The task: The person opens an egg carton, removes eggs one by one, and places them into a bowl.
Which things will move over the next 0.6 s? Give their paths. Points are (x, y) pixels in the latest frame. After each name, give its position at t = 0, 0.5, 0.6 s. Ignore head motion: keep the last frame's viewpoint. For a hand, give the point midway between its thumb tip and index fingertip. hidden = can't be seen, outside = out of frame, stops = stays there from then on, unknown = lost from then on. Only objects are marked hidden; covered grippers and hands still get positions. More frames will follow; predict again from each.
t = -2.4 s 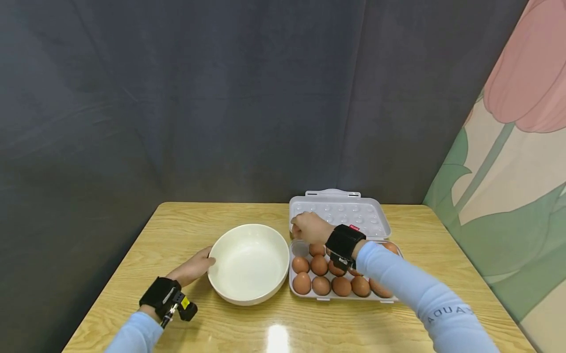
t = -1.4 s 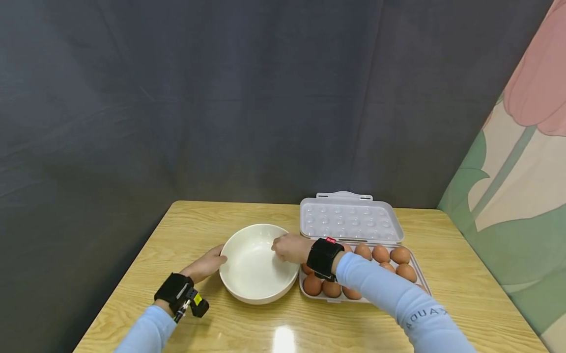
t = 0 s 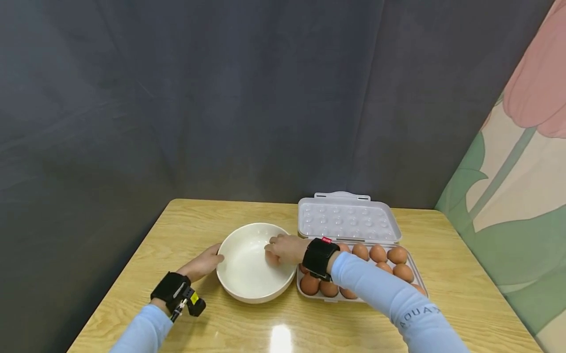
right hand: (279, 256) (282, 238) (283, 237)

